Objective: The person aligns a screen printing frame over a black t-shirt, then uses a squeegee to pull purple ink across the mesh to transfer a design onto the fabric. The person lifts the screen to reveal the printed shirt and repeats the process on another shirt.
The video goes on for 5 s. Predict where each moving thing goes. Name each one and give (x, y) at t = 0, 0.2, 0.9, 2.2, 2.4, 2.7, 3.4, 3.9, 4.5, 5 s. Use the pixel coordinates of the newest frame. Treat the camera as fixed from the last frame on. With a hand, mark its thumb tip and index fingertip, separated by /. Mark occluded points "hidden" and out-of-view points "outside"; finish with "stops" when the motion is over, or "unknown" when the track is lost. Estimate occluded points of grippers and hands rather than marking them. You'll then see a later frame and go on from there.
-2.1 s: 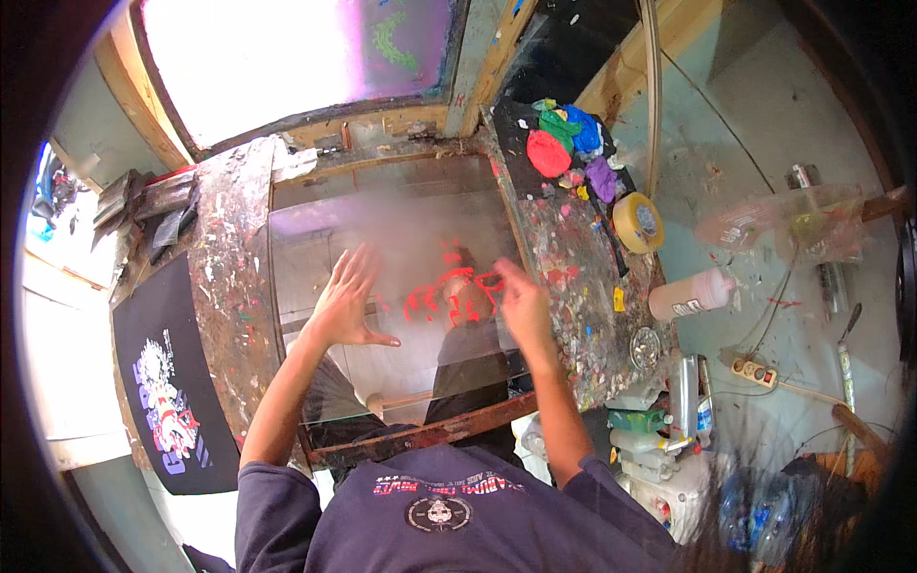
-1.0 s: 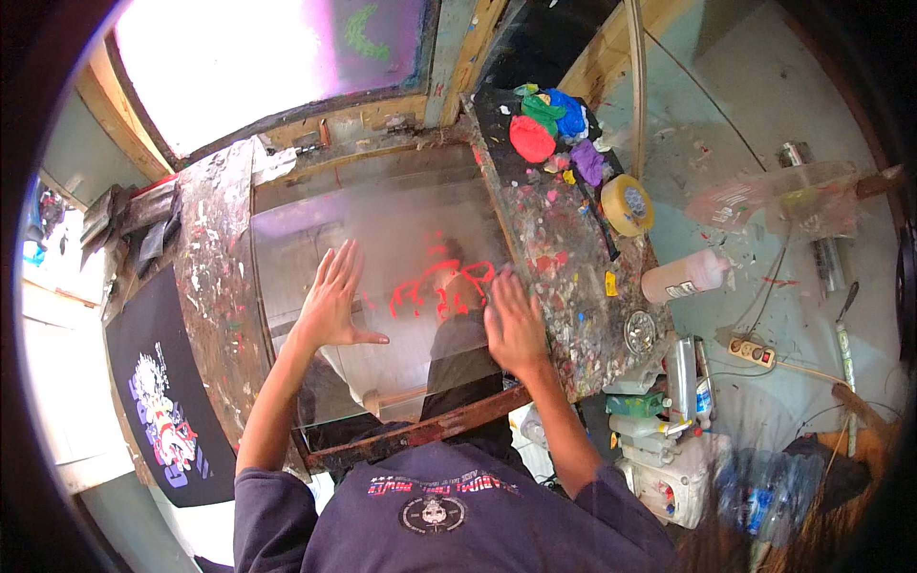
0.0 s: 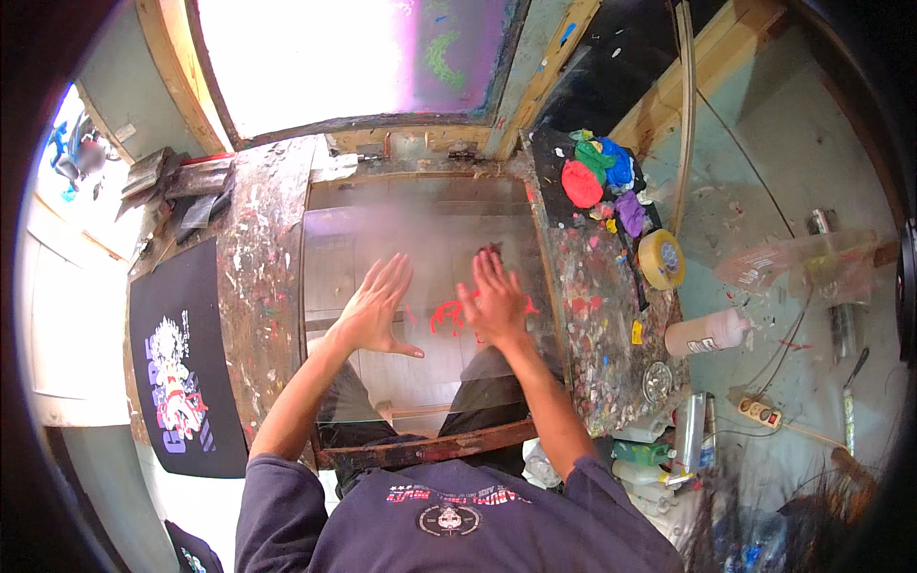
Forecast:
small dark wiping rag: (489, 254) (469, 280) (489, 283) (484, 250) (479, 267) (480, 262) (486, 280) (451, 302) (454, 303) (496, 333)
right hand: (459, 289)/(478, 256) (450, 310)/(464, 276) (486, 276)/(476, 268) (484, 280)/(478, 257) (486, 283)/(474, 263) (484, 272)/(474, 258) (483, 304)/(478, 289) (436, 343)/(442, 306) (430, 348)/(451, 308) (475, 366)/(495, 327)

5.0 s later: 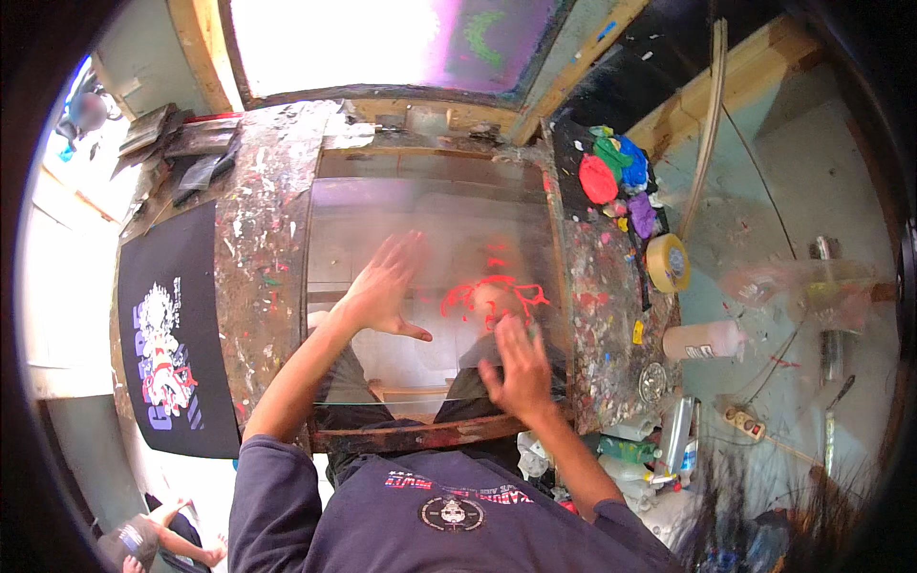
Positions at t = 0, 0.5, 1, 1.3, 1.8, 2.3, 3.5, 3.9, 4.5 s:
small dark wiping rag: (506, 321) (521, 299) (547, 285) (540, 288) (538, 316) (524, 290) (490, 294) (497, 310) (466, 326)
right hand: (481, 353)/(504, 315) (500, 334)/(525, 302) (513, 319)/(541, 289) (509, 323)/(536, 291) (507, 341)/(537, 303) (497, 328)/(529, 291) (471, 330)/(502, 291) (470, 350)/(504, 309) (451, 360)/(484, 323)

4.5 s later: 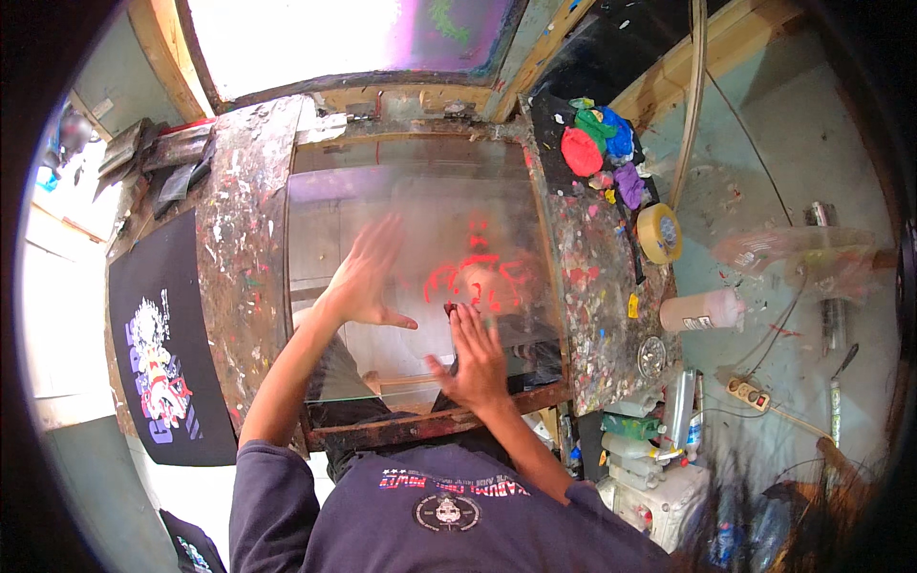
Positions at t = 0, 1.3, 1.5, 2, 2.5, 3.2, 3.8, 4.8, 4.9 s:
small dark wiping rag: (453, 309) (477, 263) (470, 304) (437, 257) (426, 306) (448, 275) (444, 263) (433, 273) (434, 275)
right hand: (440, 345)/(472, 305) (443, 318)/(477, 272) (441, 346)/(471, 297) (405, 315)/(439, 261) (420, 337)/(429, 299) (451, 268)/(446, 261) (458, 290)/(443, 267) (451, 308)/(439, 287) (451, 303)/(440, 282)

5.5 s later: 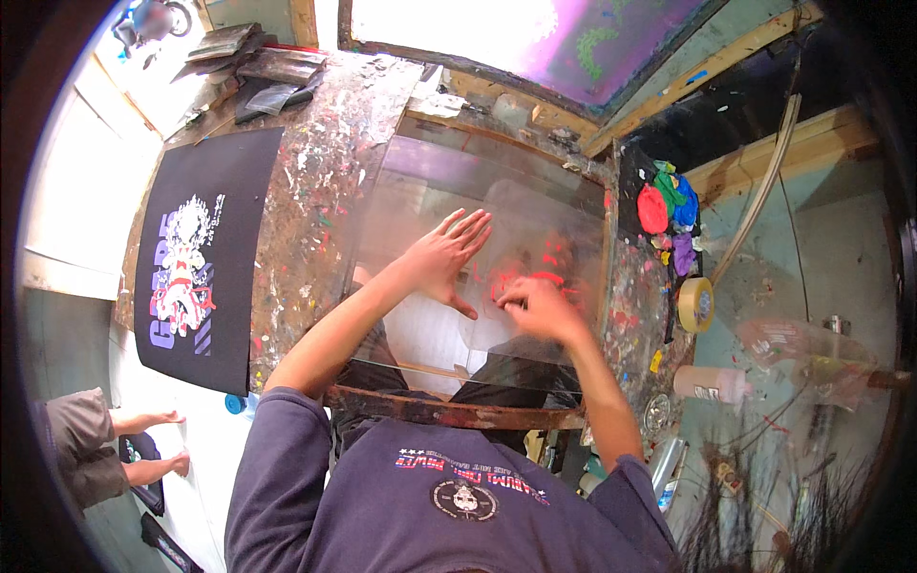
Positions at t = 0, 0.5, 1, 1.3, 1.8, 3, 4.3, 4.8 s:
small dark wiping rag: (510, 302) (501, 279) (490, 309) (487, 316) (493, 299) (506, 273) (534, 308) (566, 295)
right hand: (510, 306)/(501, 298) (499, 287)/(499, 279) (495, 317)/(488, 307) (491, 320)/(489, 313) (497, 309)/(498, 299) (508, 294)/(508, 275) (538, 319)/(535, 305) (561, 315)/(557, 300)

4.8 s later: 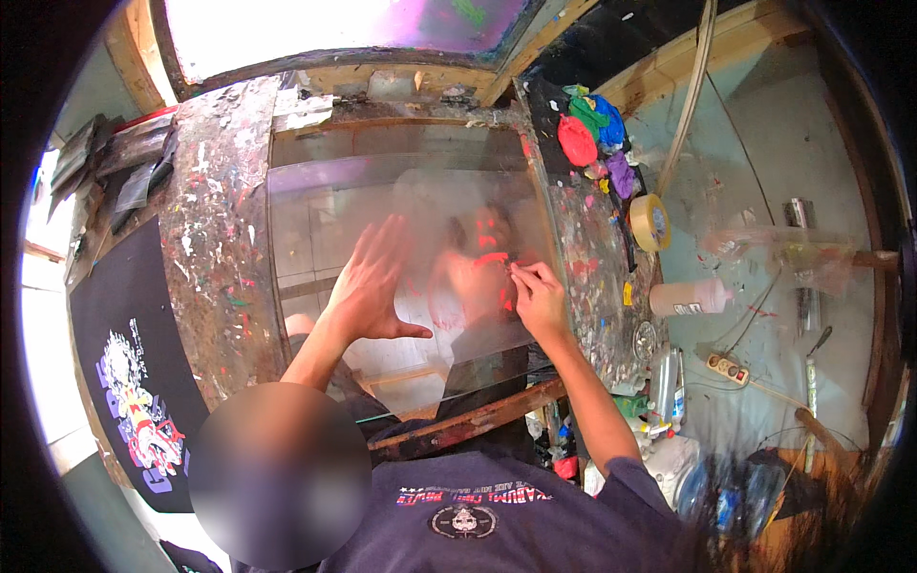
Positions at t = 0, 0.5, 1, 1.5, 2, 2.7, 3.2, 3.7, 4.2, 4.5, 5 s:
small dark wiping rag: (513, 266) (500, 304) (505, 312) (519, 262) (503, 274) (514, 258) (512, 266) (528, 274) (527, 275) (480, 273) (483, 265)
right hand: (515, 288)/(506, 275) (508, 313)/(500, 299) (511, 323)/(504, 308) (526, 282)/(516, 265) (516, 286)/(502, 269) (522, 273)/(510, 255) (524, 280)/(510, 261) (536, 290)/(525, 270) (537, 294)/(525, 273) (492, 289)/(481, 273) (488, 285)/(484, 255)

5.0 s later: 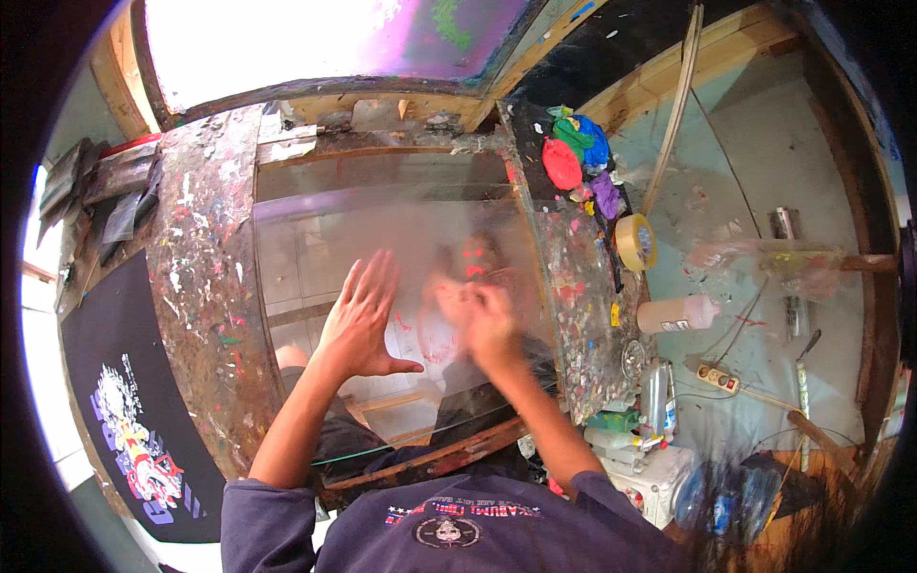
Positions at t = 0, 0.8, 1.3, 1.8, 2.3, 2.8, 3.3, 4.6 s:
small dark wiping rag: (470, 292) (480, 285) (474, 283) (483, 267) (498, 262) (478, 268) (464, 264) (476, 244)
right hand: (475, 312)/(470, 283) (452, 315)/(487, 274) (439, 319)/(475, 275) (439, 306)/(475, 262) (443, 301)/(486, 260) (437, 305)/(475, 261) (429, 304)/(462, 258) (436, 273)/(471, 234)

